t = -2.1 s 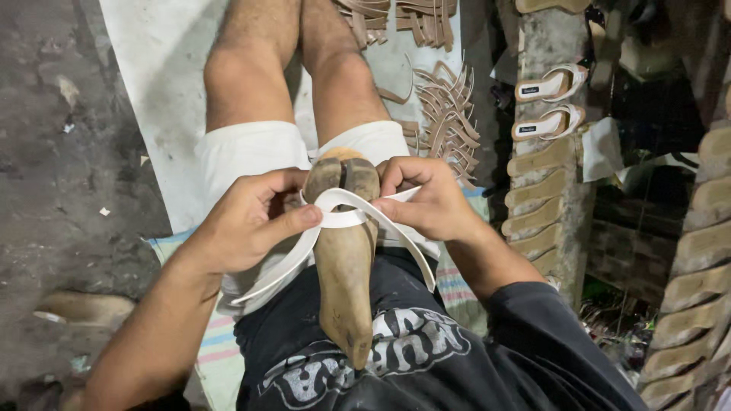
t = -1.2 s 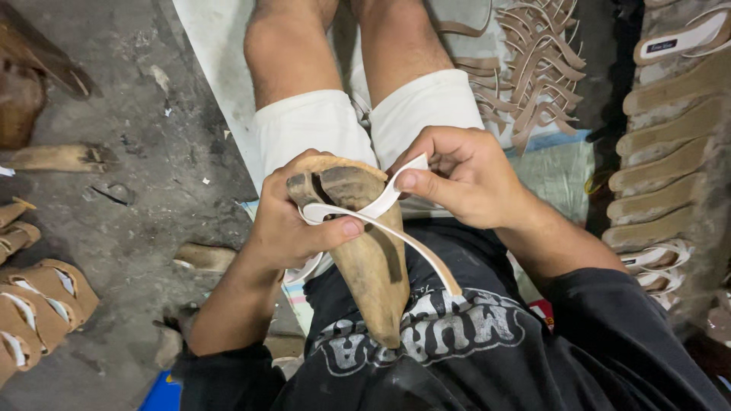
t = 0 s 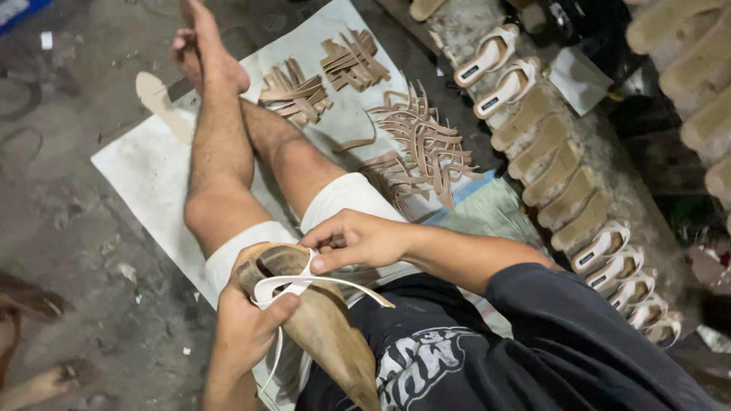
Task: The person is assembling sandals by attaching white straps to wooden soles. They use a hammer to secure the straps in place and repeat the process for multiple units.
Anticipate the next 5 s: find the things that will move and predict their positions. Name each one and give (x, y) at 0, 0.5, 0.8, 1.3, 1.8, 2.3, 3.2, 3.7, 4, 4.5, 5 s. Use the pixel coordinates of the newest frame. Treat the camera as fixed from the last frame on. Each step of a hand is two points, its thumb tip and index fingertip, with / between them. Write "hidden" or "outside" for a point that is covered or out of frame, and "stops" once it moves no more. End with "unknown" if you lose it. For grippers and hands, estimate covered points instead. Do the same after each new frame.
wooden shoe last: (318, 323) (289, 318) (311, 293) (322, 313) (318, 313) (315, 317) (329, 302) (320, 310) (300, 334) (290, 358) (292, 373)
tan sandal sole with white insole: (260, 249) (239, 244) (266, 208) (296, 238) (286, 238) (275, 250) (291, 231) (288, 238) (245, 276) (261, 309) (273, 332)
long curved white strap: (286, 280) (257, 274) (284, 243) (307, 278) (305, 271) (304, 280) (311, 269) (308, 279) (270, 312) (257, 348) (261, 369)
short white strap: (299, 282) (271, 272) (292, 257) (312, 295) (311, 287) (307, 290) (308, 284) (303, 294) (292, 287) (260, 319) (252, 345)
left hand: (294, 296)/(282, 255) (250, 306)/(234, 268) (269, 285)/(271, 290) (280, 301)/(277, 283) (288, 269)/(295, 266) (297, 279)/(296, 251) (311, 320)/(306, 333) (291, 303)/(291, 296) (291, 326)/(284, 291) (261, 369)/(273, 317) (262, 381)/(269, 322)
right hand: (322, 269)/(299, 258) (299, 257)/(305, 268) (327, 252)/(326, 264) (369, 257)/(393, 271) (335, 264)/(344, 273) (325, 286)/(335, 282) (338, 267)/(349, 271) (337, 290)/(355, 283) (321, 317)/(323, 313) (325, 307)/(330, 313) (319, 315)/(326, 324)

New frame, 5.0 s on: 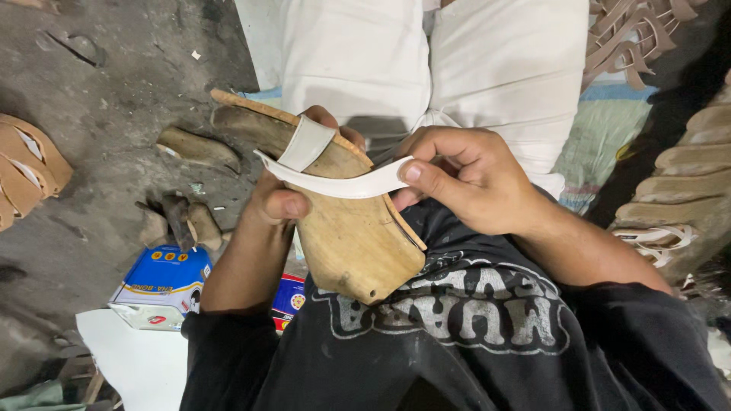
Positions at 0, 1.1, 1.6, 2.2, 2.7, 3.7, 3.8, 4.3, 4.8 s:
wooden shoe last: (340, 211) (324, 245) (450, 163) (487, 183) (485, 196) (477, 69) (495, 35) outside outside
tan sandal sole with white insole: (340, 146) (371, 205) outside (436, 175) (446, 184) (512, 57) (515, 23) outside outside
long curved white strap: (306, 183) (328, 254) (467, 93) (493, 125) (504, 148) (511, 40) (522, 25) outside outside
short white strap: (306, 144) (334, 219) (426, 98) (519, 78) (533, 97) (584, 29) (613, 1) outside outside
left hand: (305, 202)/(336, 126) (312, 282)/(327, 190) (462, 144)/(421, 39) (424, 135)/(442, 141) (441, 146)/(459, 146) (497, 102)/(487, 16) (489, 79)/outside outside outside
right hand: (414, 171)/(410, 182) (389, 220)/(374, 195) (543, 51)/(501, 3) outside/(554, 17) (592, 8)/(584, 55) outside outside (547, 34)/(526, 61) (647, 140)/(632, 114)

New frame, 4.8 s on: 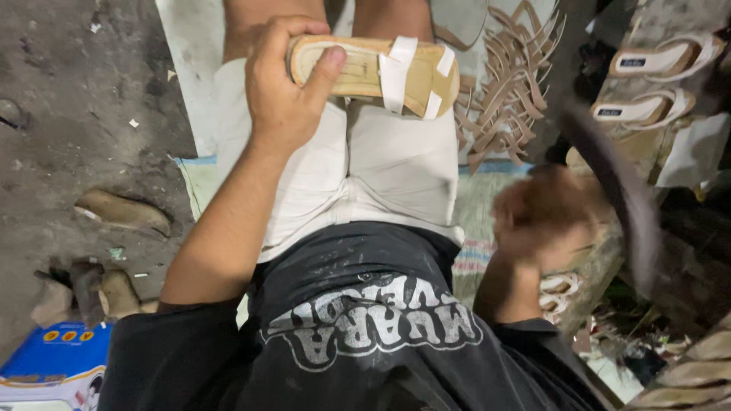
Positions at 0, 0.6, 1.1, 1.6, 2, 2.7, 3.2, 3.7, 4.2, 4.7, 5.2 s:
wooden shoe last: (371, 100) (375, 102) (365, 103) (362, 109) (372, 101) (368, 93) (359, 86) (363, 89) (358, 81) hidden hidden
tan sandal sole with white insole: (372, 72) (380, 84) (339, 98) (311, 115) (370, 93) (421, 76) (430, 75) (427, 70) (425, 61) (359, 87) (469, 120)
long curved white strap: (395, 74) (405, 89) (359, 123) (319, 130) (394, 102) (449, 80) (455, 79) (451, 71) (446, 62) (363, 77) (379, 69)
short white strap: (445, 62) (453, 65) (442, 65) (437, 72) (451, 63) (450, 55) (446, 58) (448, 55) (447, 49) (397, 87) (437, 115)
hammer with wooden handle: (600, 194) (500, 190) (417, 94) (496, 189) (492, 144) (587, 235) (454, 135) (594, 141) (611, 156) (485, 140) hidden
left hand: (339, 52)/(314, 33) (344, 53)/(320, 34) (340, 58)/(318, 39) (339, 61)/(317, 42) (342, 58)/(319, 37) (339, 38)/(318, 20) (339, 34)/(320, 17) (332, 35)/(311, 13) (323, 38)/(304, 18) (268, 24)/(267, 18) (393, 155)/(444, 84)
right hand: (534, 203)/(520, 184) (448, 162)/(434, 161) (438, 140)/(425, 146) (463, 161)/(434, 156) (467, 147)/(444, 154) (526, 201)/(486, 181) (491, 158)/(450, 171) (588, 168)/(520, 166) (562, 131)/(499, 133) (485, 136)/(466, 151) (446, 145)/(449, 146)

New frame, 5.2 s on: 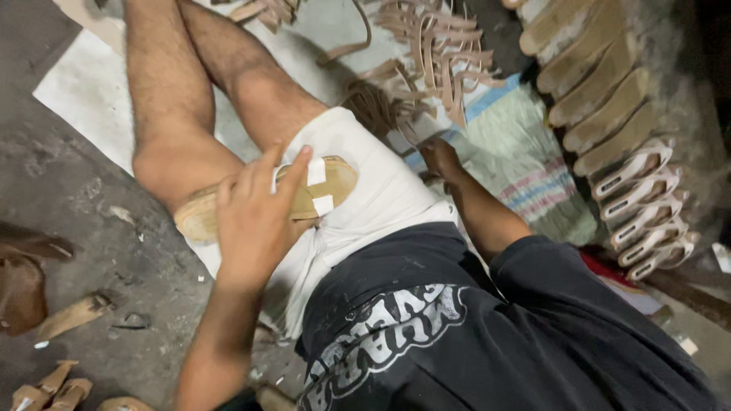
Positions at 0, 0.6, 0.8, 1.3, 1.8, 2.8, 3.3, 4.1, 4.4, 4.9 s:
wooden shoe last: hidden (214, 222) (202, 233) (294, 278) (318, 265) (337, 186) (338, 180) (299, 264) (284, 248) (316, 299)
tan sandal sole with white insole: (274, 199) (151, 261) (147, 282) (104, 270) (200, 194) outside outside stops
long curved white strap: (194, 215) (110, 250) (100, 272) (5, 275) (135, 158) outside outside stops
short white strap: (316, 172) (194, 165) (202, 169) (141, 130) (233, 80) hidden hidden outside stops
tan sandal sole with white insole: hidden hidden outside outside hidden hidden hidden (178, 258) (254, 213) (284, 177)
left hand: (313, 219)/(295, 155) (113, 234)/(178, 154) (102, 238)/(163, 165) (27, 222)/(94, 147) (109, 129)/(221, 71) (338, 214)/(330, 169) (332, 214)/(333, 167) (128, 281)/(172, 212) (208, 249)/(240, 194) (260, 254)/(325, 223)
right hand: (412, 145)/(418, 142) (277, 274)/(241, 212) (284, 279)/(239, 224) (355, 279)/(311, 261) (323, 240)/(303, 218) outside unknown

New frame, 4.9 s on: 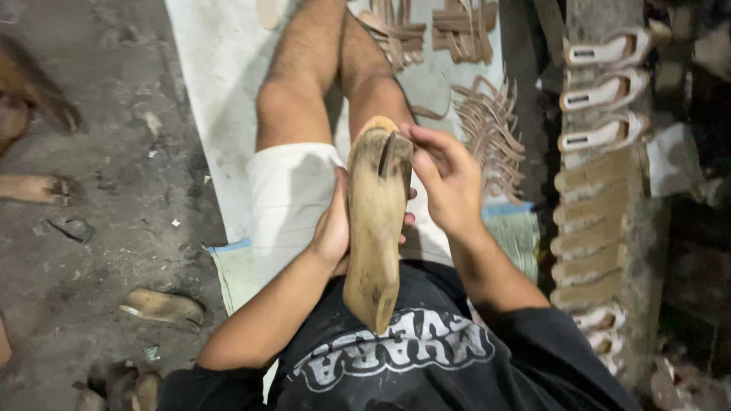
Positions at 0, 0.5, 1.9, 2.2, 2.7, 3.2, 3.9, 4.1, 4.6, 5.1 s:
wooden shoe last: (376, 226) (378, 229) (364, 191) (381, 203) (366, 230) (369, 223) (366, 180) (361, 175) (359, 162) (360, 156)
tan sandal sole with white insole: (377, 123) (382, 135) (374, 93) (383, 109) (369, 142) (374, 145) (369, 82) (359, 76) (350, 78) (352, 81)
long curved white strap: hidden hidden (470, 78) (427, 175) (373, 195) (379, 198) (353, 157) (351, 155) (354, 153) (358, 151)
left hand: (332, 168)/(400, 175) (333, 180)/(397, 189) (352, 161)/(350, 143) (376, 169)/(371, 132) (369, 189)/(366, 153) (381, 211)/(366, 159) (354, 162)/(344, 131) (348, 159)/(338, 136) (351, 155)/(344, 138) (355, 151)/(352, 139)
right hand: (414, 160)/(413, 137) (404, 158)/(400, 145) (439, 101)/(445, 94) (437, 145)/(430, 113) (391, 200)/(388, 182) (422, 197)/(416, 195) (428, 123)/(425, 124) (403, 117)/(403, 117) (405, 76)/(403, 68) (408, 84)/(409, 72)

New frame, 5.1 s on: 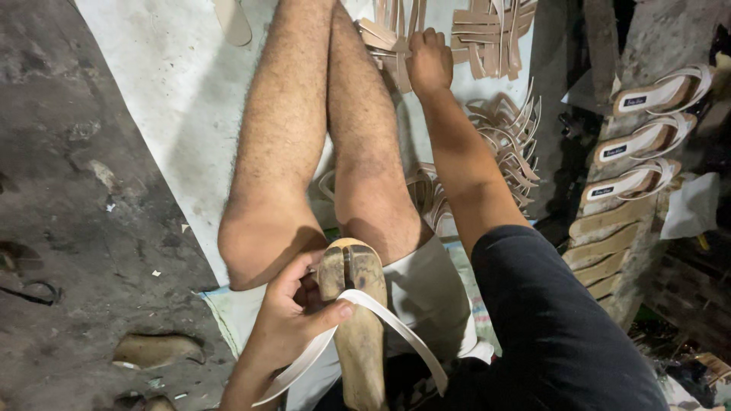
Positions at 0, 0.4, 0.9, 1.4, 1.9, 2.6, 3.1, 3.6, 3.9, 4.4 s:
wooden shoe last: (358, 329) (358, 332) (357, 331) (358, 332) (358, 327) (358, 328) (358, 330) (357, 335) (363, 394) outside
tan sandal sole with white insole: (347, 243) (348, 245) (347, 242) (347, 243) (346, 239) (349, 240) (349, 242) (344, 245) (354, 290) outside
long curved white strap: (353, 296) (353, 297) (351, 294) (351, 296) (351, 292) (351, 293) (352, 296) (350, 300) (358, 344) outside
short white strap: (383, 38) (387, 40) (407, 45) (409, 62) (427, 78) (436, 102) (432, 133) (431, 122) (488, 141) (480, 276)
left hand: (349, 306)/(341, 258) (348, 309)/(341, 260) (347, 306)/(339, 257) (348, 306)/(341, 257) (347, 302)/(339, 253) (348, 304)/(339, 255) (349, 306)/(340, 257) (345, 314)/(336, 265) (359, 363)/(347, 305) outside/(346, 406)
right hand: (409, 58)/(411, 41) (415, 51)/(420, 37) (401, 82)/(398, 57) (405, 96)/(405, 78) (404, 111)/(413, 113) (411, 139)/(405, 128) (397, 142)/(404, 138) (401, 154)/(410, 141) (478, 152)/(477, 129) (477, 288)/(475, 268)

